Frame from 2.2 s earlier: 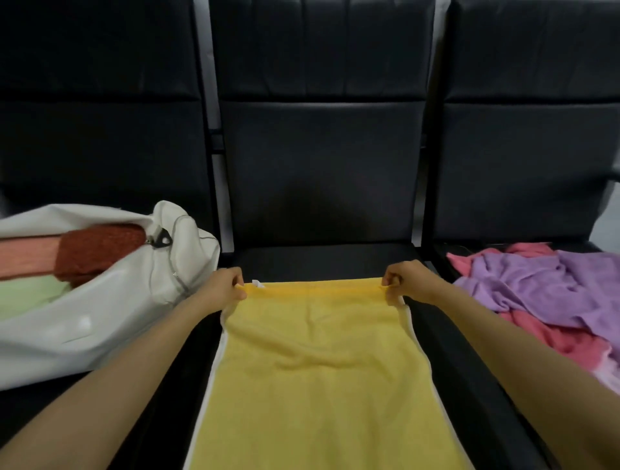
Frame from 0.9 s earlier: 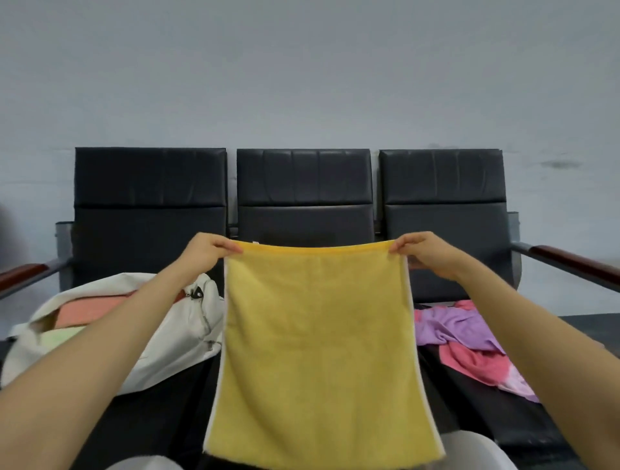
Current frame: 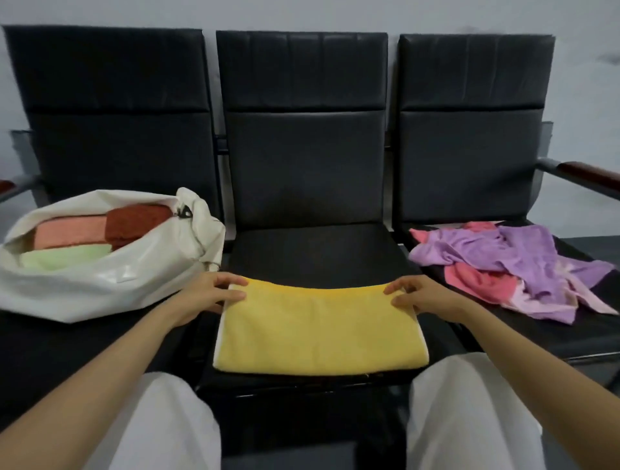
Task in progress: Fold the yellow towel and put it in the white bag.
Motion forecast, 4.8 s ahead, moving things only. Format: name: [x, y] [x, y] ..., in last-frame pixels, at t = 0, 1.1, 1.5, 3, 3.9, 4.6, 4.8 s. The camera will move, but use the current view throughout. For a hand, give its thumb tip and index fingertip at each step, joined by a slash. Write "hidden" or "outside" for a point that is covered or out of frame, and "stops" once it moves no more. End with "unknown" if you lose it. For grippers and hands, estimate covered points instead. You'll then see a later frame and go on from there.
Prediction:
yellow towel: [320, 329] [315, 325] [303, 302] [328, 300] [339, 296] [302, 307] [297, 305]
left hand: [246, 296]/[250, 285] [302, 313]/[292, 296] [278, 294]/[276, 282] [326, 261]/[335, 252] [324, 274]/[319, 263] [297, 302]/[285, 283] [291, 299]/[278, 282]
right hand: [395, 304]/[387, 298] [338, 310]/[339, 295] [320, 293]/[319, 275] [365, 292]/[356, 284] [368, 295]/[371, 270] [305, 291]/[310, 273] [299, 288]/[303, 270]

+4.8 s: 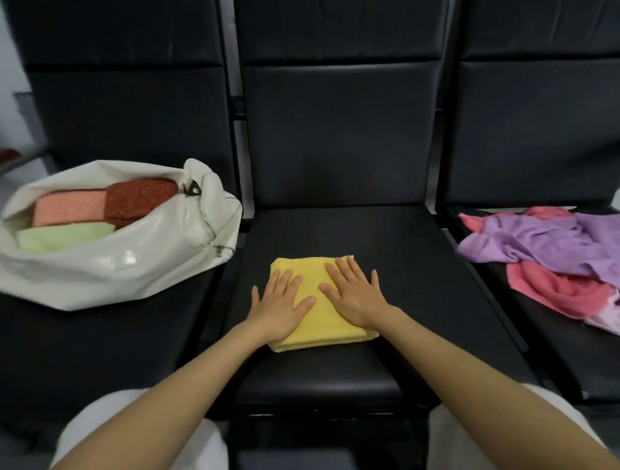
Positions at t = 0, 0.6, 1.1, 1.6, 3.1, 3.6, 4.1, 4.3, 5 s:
yellow towel: [320, 302] [319, 300] [318, 280] [315, 250] [300, 251] [258, 237] [76, 175] [76, 192] [75, 205]
left hand: [313, 296]/[299, 272] [287, 301]/[273, 308] [284, 273]/[272, 265] [283, 263]/[288, 231] [264, 242]/[244, 229] [228, 242]/[212, 233] [59, 191]/[33, 186] [63, 207]/[38, 199] [144, 218]/[131, 199]
right hand: [322, 283]/[328, 260] [341, 292]/[361, 291] [346, 268]/[358, 261] [342, 257]/[342, 225] [338, 238]/[342, 221] [309, 228]/[312, 204] [138, 169]/[132, 164] [128, 185]/[125, 178] [132, 187]/[136, 187]

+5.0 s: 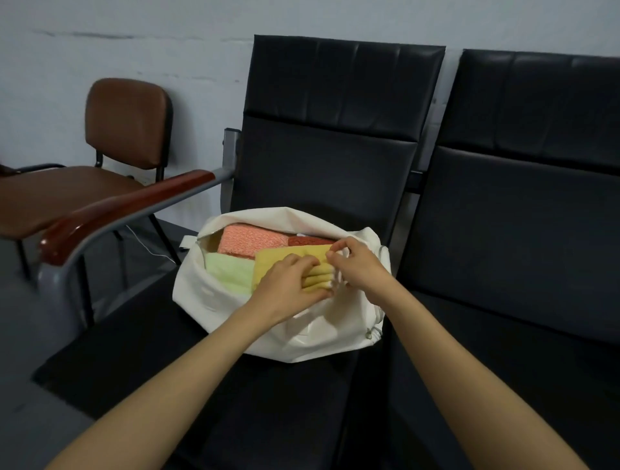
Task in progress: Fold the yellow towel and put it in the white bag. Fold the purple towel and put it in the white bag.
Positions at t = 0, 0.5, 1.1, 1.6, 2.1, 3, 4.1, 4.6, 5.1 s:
yellow towel: [289, 266] [299, 264] [317, 271] [312, 275] [304, 277] [290, 276] stops
left hand: [333, 290]/[320, 262] [298, 260]/[297, 254] [336, 279]/[314, 284] [306, 224]/[321, 270] [297, 276]/[291, 257] [589, 375]/[580, 328] outside outside [534, 400]/[532, 403]
right hand: [325, 251]/[327, 251] [343, 260]/[335, 260] [358, 297]/[354, 290] [329, 283]/[335, 281] [334, 298]/[342, 283] outside outside outside outside/[599, 467]

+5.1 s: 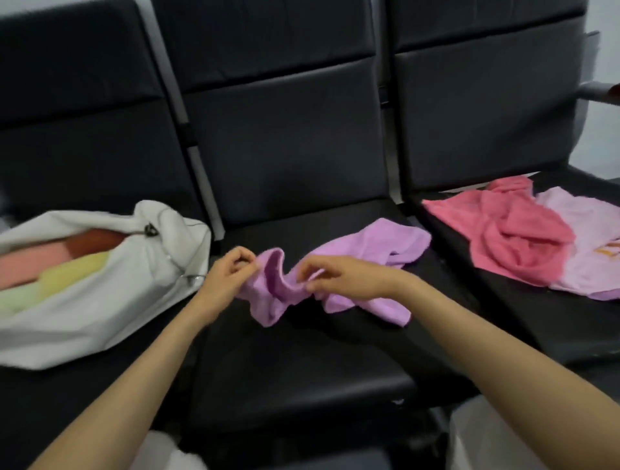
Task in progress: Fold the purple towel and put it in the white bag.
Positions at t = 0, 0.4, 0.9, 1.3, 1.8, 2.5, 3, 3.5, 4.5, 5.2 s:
purple towel: [344, 264] [285, 300] [320, 325] [318, 335] [307, 316] [308, 305] [311, 312] [312, 302] [311, 293] [301, 294]
left hand: [264, 264]/[259, 267] [270, 316]/[278, 300] [288, 307]/[288, 297] [247, 289]/[247, 278] [241, 273]/[232, 272] [260, 312]/[247, 293] [242, 305]/[215, 317] [208, 250]/[202, 238] [253, 271]/[245, 275] [247, 327]/[221, 334]
right hand: [307, 287]/[298, 282] [313, 301]/[329, 289] [324, 284]/[333, 278] [339, 272]/[338, 271] [359, 219]/[369, 222] [334, 278]/[331, 269] [374, 276]/[392, 263] [373, 226]/[374, 223] [392, 271]/[400, 270] [376, 309]/[368, 295]

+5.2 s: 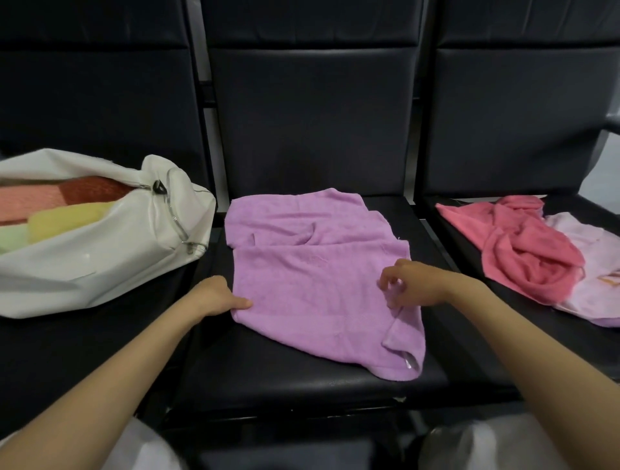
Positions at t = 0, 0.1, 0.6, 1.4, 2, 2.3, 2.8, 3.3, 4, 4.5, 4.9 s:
purple towel: [325, 276] [326, 277] [312, 268] [314, 260] [311, 256] [311, 246] [317, 193] [305, 339] [307, 299] [306, 295] [307, 288]
left hand: [251, 303]/[223, 306] [249, 298]/[227, 306] [220, 259]/[209, 259] [247, 303]/[236, 292] [220, 269]/[202, 267] [189, 212]/[204, 203] [116, 82]/[111, 30] [200, 264]/[201, 237] [241, 225]/[239, 224] [230, 224]/[231, 222] [236, 223]/[237, 218]
right hand: [388, 304]/[380, 289] [398, 316]/[380, 303] [376, 292]/[362, 283] [410, 272]/[405, 267] [412, 252]/[403, 245] [428, 204]/[404, 194] [559, 55]/[539, 16] [420, 242]/[408, 228] [364, 228]/[362, 228] [359, 223]/[363, 220] [386, 220]/[389, 214]

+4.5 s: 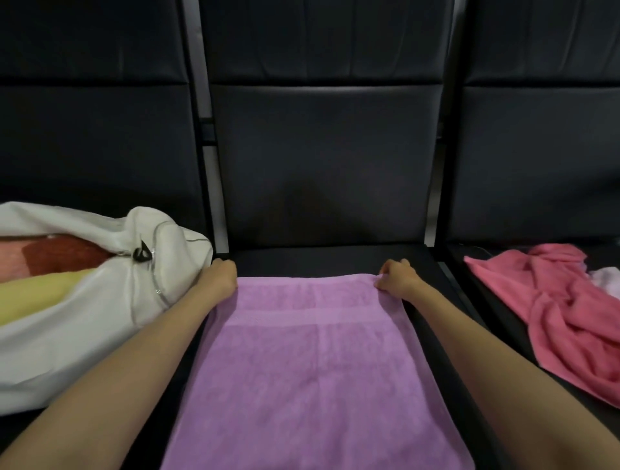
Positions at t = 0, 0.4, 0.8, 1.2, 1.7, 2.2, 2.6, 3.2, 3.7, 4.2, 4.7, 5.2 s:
purple towel: [315, 368] [318, 373] [343, 343] [383, 280] [394, 408] [361, 230] [351, 442] [346, 389] [345, 383] [343, 393] [334, 381] [332, 380]
left hand: [228, 279]/[229, 275] [233, 286]/[235, 281] [201, 193]/[209, 188] [169, 156]/[171, 161] [120, 130]/[156, 132] [156, 148]/[178, 120] [211, 394]/[219, 379] [249, 350]/[254, 321] [246, 346]/[248, 314] [328, 392]/[314, 344] [295, 362]/[293, 336] [235, 354]/[221, 361]
right hand: [376, 280]/[381, 275] [413, 286]/[417, 280] [504, 198]/[518, 190] outside outside [585, 127]/[566, 114] [492, 360]/[478, 365] [460, 346]/[438, 337] [456, 340]/[439, 326] [371, 371]/[377, 331] [354, 382]/[366, 329] [349, 407]/[340, 362]

